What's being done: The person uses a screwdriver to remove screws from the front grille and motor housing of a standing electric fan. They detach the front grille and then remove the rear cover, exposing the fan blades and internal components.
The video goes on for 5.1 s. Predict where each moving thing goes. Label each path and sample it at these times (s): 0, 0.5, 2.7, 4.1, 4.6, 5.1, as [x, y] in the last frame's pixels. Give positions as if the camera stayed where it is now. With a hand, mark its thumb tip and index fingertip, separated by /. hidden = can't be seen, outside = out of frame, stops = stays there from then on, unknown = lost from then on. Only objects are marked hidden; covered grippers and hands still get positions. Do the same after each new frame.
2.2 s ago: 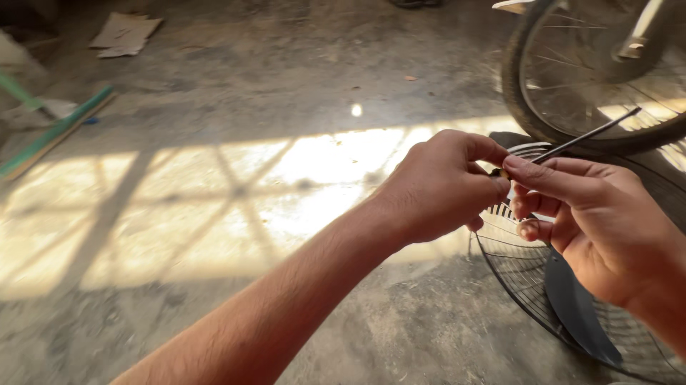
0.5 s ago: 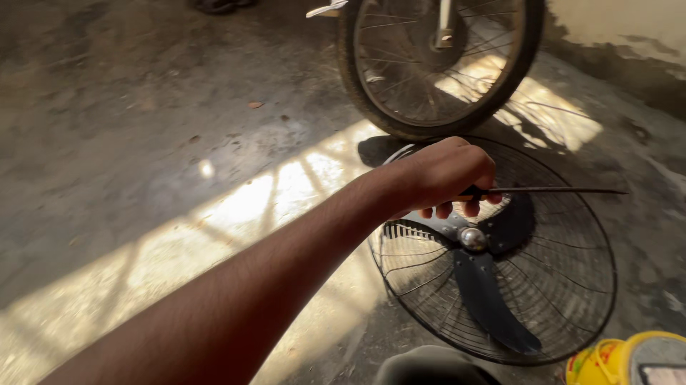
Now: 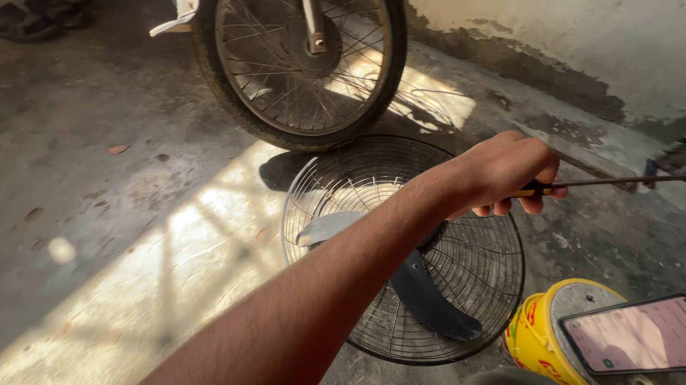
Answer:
screwdriver with yellow and black handle: [568, 185] [629, 151] hidden outside hidden hidden
left hand: [542, 176]/[554, 197] [599, 135]/[605, 165] unknown

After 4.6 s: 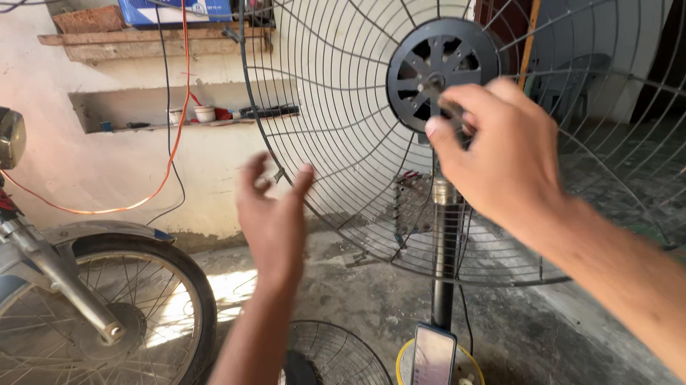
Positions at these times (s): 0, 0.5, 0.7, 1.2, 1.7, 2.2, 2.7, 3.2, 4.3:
screwdriver with yellow and black handle: [454, 120] [457, 110] [454, 99] [427, 77] [444, 80] [441, 87] [445, 71] [452, 68] [513, 61]
black pedestal fan with rear wire grille: [442, 77] [442, 77] [442, 77] [442, 60] [457, 53] [464, 50] [462, 56] [463, 58] [453, 79]
left hand: [309, 166]/[264, 150] [388, 167]/[383, 151] [393, 155]/[383, 138] [426, 112]/[410, 75] [430, 120]/[426, 82] [434, 117]/[432, 86] [440, 126]/[438, 91] [435, 127]/[435, 86] [314, 88]/[237, 29]
right hand: [429, 134]/[450, 99] [431, 114]/[439, 60] [422, 101]/[437, 68] [413, 84]/[441, 71] [427, 85]/[448, 70] [433, 85]/[451, 84] [443, 71]/[452, 88] [449, 78]/[462, 101] [485, 79]/[484, 95]

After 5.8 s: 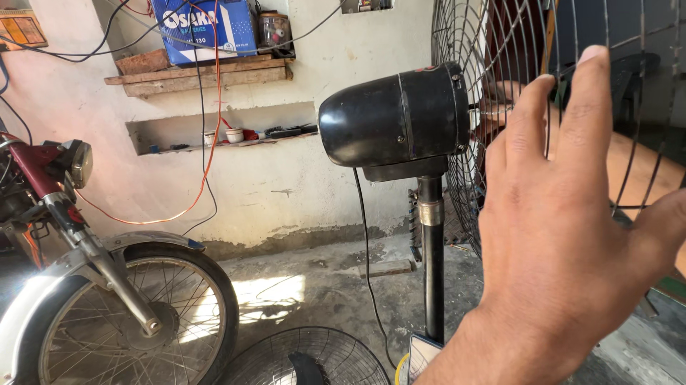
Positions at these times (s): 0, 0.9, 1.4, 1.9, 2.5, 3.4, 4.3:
screwdriver with yellow and black handle: hidden [601, 316] [563, 347] [435, 294] [419, 278] [422, 275] [420, 282]
black pedestal fan with rear wire grille: [445, 115] [421, 131] [425, 168] stops
left hand: [685, 215]/[577, 88] [543, 275]/[516, 206] [494, 283]/[518, 272] [438, 276]/[451, 292] [417, 271]/[423, 297] [422, 263]/[429, 298] [424, 263]/[430, 300]
right hand: [530, 142]/[516, 166] [624, 289]/[594, 292] [520, 319]/[506, 307] [494, 354]/[484, 344] outside/[476, 375] outside/[471, 379] outside/[479, 383]

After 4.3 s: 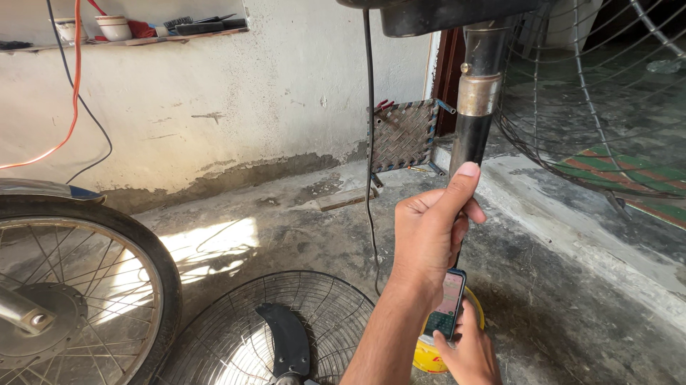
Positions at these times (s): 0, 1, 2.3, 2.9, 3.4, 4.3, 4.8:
screwdriver with yellow and black handle: [461, 198] hidden hidden hidden hidden [469, 187] [364, 163]
left hand: [469, 169]/[477, 222] [472, 172]/[480, 225] [455, 171]/[466, 222] [456, 177]/[469, 226] [460, 178]/[474, 226] [495, 136]/[523, 104] [431, 142]/[466, 92]
right hand: [434, 332]/[463, 296] [438, 330]/[460, 301] [435, 325]/[465, 294] [451, 338]/[469, 308] [446, 340]/[466, 305] [437, 328]/[456, 308] [437, 328]/[456, 306]

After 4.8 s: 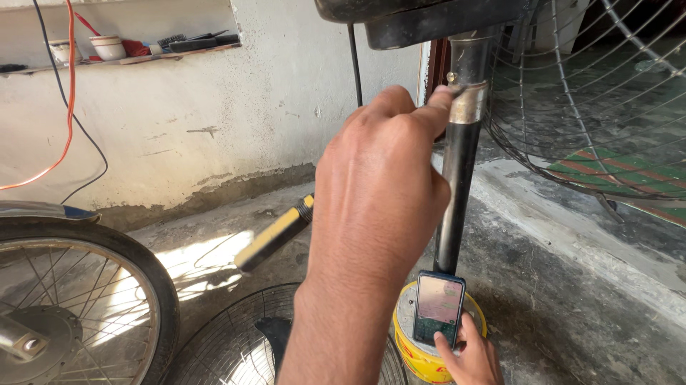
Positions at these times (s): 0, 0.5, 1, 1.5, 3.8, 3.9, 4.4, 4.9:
screwdriver with yellow and black handle: [348, 171] [380, 161] [398, 169] [511, 121] [470, 178] [468, 190] [497, 169] [533, 156]
left hand: [413, 149]/[445, 99] [424, 133]/[450, 76] [438, 115]/[445, 118] [516, 123]/[507, 124] outside outside outside outside
right hand: [436, 335]/[456, 312] [430, 331]/[458, 306] [449, 329]/[460, 317] [520, 276]/[518, 252] [467, 191]/[466, 172] [463, 196]/[462, 177] [503, 208]/[501, 178] [543, 202]/[534, 161]

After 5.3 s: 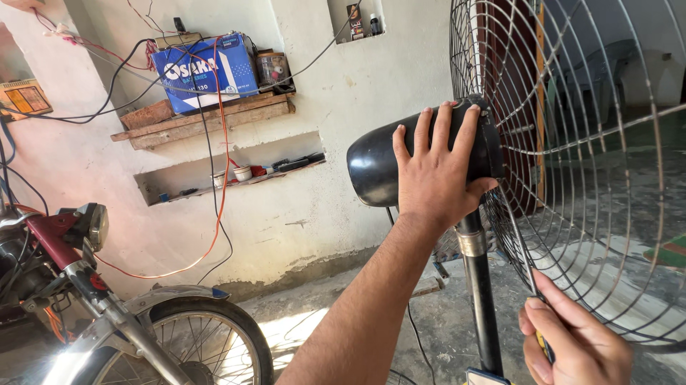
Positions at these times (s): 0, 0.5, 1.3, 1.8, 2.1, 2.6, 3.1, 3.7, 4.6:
screwdriver with yellow and black handle: [531, 278] [532, 285] [529, 284] [531, 283] [529, 288] [518, 286] [518, 287] [516, 282] [521, 293]
right hand: [534, 315]/[531, 279] [547, 305]/[531, 270] [528, 303]/[534, 276] [524, 305]/[531, 277] [540, 309]/[533, 281] [530, 303]/[522, 281] [524, 306]/[521, 278] [512, 297]/[517, 283] [523, 307]/[514, 298]

